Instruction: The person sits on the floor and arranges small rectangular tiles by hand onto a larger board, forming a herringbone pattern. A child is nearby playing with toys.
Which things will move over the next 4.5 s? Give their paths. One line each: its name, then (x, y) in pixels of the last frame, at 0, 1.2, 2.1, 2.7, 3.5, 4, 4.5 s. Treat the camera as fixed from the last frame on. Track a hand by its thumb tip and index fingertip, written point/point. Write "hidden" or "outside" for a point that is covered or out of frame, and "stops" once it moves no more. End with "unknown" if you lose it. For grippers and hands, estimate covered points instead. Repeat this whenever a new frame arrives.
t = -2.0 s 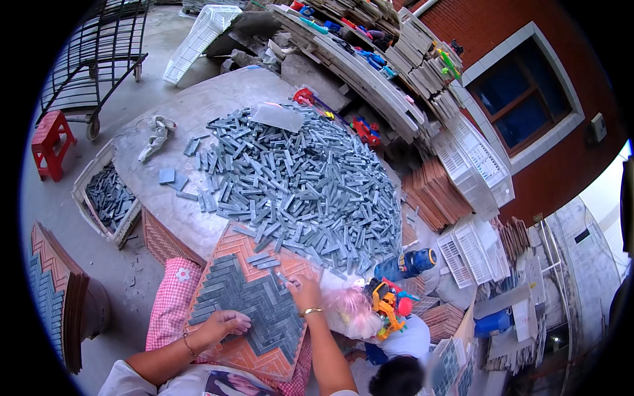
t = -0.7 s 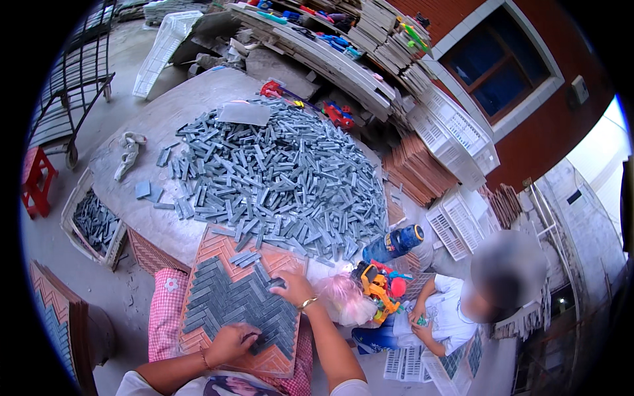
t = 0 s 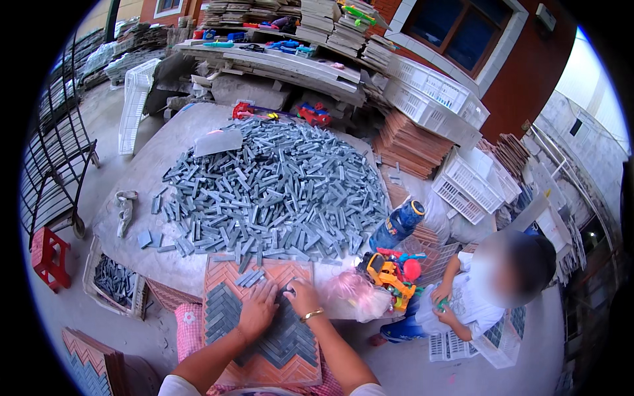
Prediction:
small gray rectangular tile: hidden hidden hidden hidden hidden (270, 284) (287, 277)
left hand: (275, 306)/(276, 286) (255, 281)/(247, 272) (252, 277)/(244, 272) (258, 281)/(249, 272) (260, 284)/(253, 272) (257, 285)/(256, 277) (245, 280)/(240, 275)
right hand: (285, 293)/(289, 287) (272, 289)/(272, 285) (268, 289)/(273, 288) (274, 306)/(286, 279) (287, 301)/(295, 279) (278, 289)/(276, 278) (291, 286)/(288, 280)

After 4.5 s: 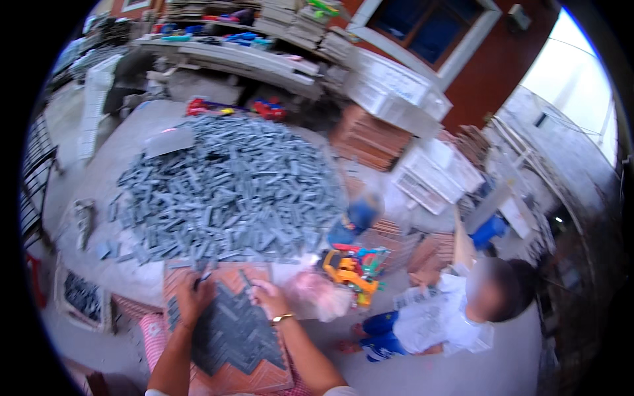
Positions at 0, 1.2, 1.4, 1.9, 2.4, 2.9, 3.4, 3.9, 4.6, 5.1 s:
small gray rectangular tile: (245, 279) (255, 267) (252, 265) (251, 279) hidden hidden hidden hidden hidden hidden
small gray rectangular tile: (197, 283) (204, 287) (202, 286) (203, 285) (203, 285) (228, 322) (235, 320) hidden hidden hidden
left hand: (203, 285)/(198, 281) (210, 285)/(205, 279) (208, 285)/(203, 279) (209, 284)/(204, 278) (210, 284)/(205, 279) (232, 323)/(229, 317) (191, 333)/(187, 322) (170, 353)/(172, 350) stops
right hand: (249, 288)/(247, 282) (256, 269)/(258, 265) (254, 267)/(252, 262) (251, 281)/(249, 279) (257, 272)/(258, 266) (240, 322)/(239, 311) (233, 324)/(231, 315) (231, 297)/(226, 290) (211, 292)/(204, 284) (209, 284)/(204, 275)

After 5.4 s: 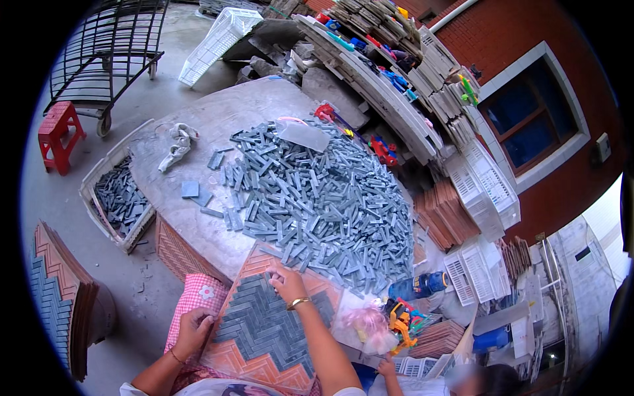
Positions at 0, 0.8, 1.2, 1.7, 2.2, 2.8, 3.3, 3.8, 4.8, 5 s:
small gray rectangular tile: hidden (290, 261) (287, 276) (283, 283) hidden hidden hidden hidden hidden hidden
small gray rectangular tile: hidden hidden hidden hidden hidden hidden hidden hidden (309, 266) (299, 278)
left hand: (212, 320)/(215, 318) (270, 312)/(273, 288) (269, 312)/(273, 290) unknown
right hand: (270, 282)/(269, 270) (277, 263)/(298, 258) (291, 280)/(290, 274) (288, 283)/(284, 280) (287, 286)/(288, 282) (268, 270)/(268, 269) (270, 317)/(271, 309) (294, 353)/(294, 349) (307, 274)/(312, 270) (306, 284)/(307, 276)

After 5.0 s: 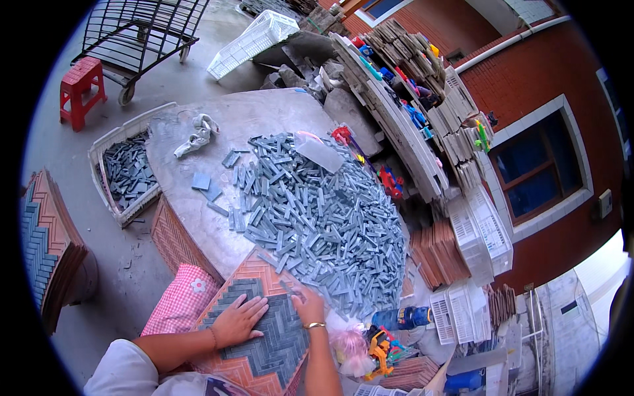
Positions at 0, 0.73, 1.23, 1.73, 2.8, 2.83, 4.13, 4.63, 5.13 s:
left hand: (264, 335)/(266, 307) (262, 315)/(265, 292) (268, 294)/(263, 270) (268, 294)/(262, 269) (257, 285)/(263, 264) (257, 282)/(263, 263) (235, 267)/(235, 265) (270, 248)/(270, 239) (231, 260)/(229, 255)
right hand: (294, 297)/(296, 289) (274, 282)/(278, 281) (287, 280)/(289, 275) (297, 285)/(293, 283) (280, 293)/(275, 282) (281, 294)/(277, 281) (266, 313)/(269, 307) stops

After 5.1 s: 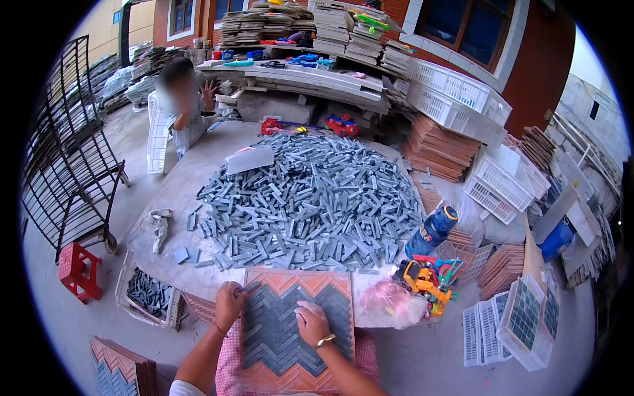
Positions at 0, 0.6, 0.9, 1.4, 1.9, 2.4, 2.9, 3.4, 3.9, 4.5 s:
left hand: (244, 293)/(240, 291) (249, 293)/(248, 289) (274, 307)/(264, 280) (273, 311)/(261, 284) (261, 334)/(247, 306) (272, 347)/(255, 317) (277, 354)/(261, 326) (264, 377)/(252, 352) (216, 363)/(210, 351) (251, 373)/(241, 354)
right hand: (298, 315)/(298, 310) (299, 313)/(298, 311) (299, 313)/(298, 310) (344, 314)/(344, 303) (363, 345)/(365, 333) (357, 345)/(366, 331) (301, 332)/(312, 304) (289, 349)/(296, 317) (265, 353)/(265, 320) (304, 365)/(300, 357)

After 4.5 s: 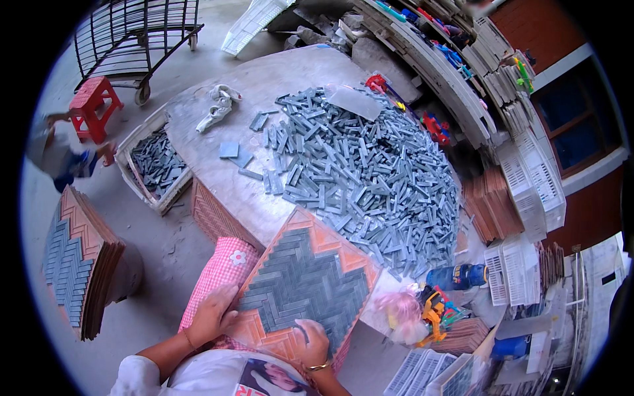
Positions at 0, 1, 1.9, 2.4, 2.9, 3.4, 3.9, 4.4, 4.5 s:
empty orange herringbone mold tray: hidden hidden (220, 228) (216, 233) (115, 235) (228, 270) (207, 221) (232, 231) (230, 230)
left hand: (234, 313)/(234, 289) (247, 302)/(241, 298) (246, 231)/(234, 234) (221, 234)/(221, 237) (89, 276)/(94, 246) (147, 262)/(159, 254) (269, 257)/(283, 266) (267, 254)/(275, 262) (264, 252)/(273, 259)
right hand: (292, 331)/(294, 321) (279, 310)/(282, 309) (307, 274)/(319, 285) (310, 270)/(318, 277) (295, 268)/(295, 264) (300, 354)/(301, 324) outside/(203, 352) outside/(185, 355) outside/(195, 351)

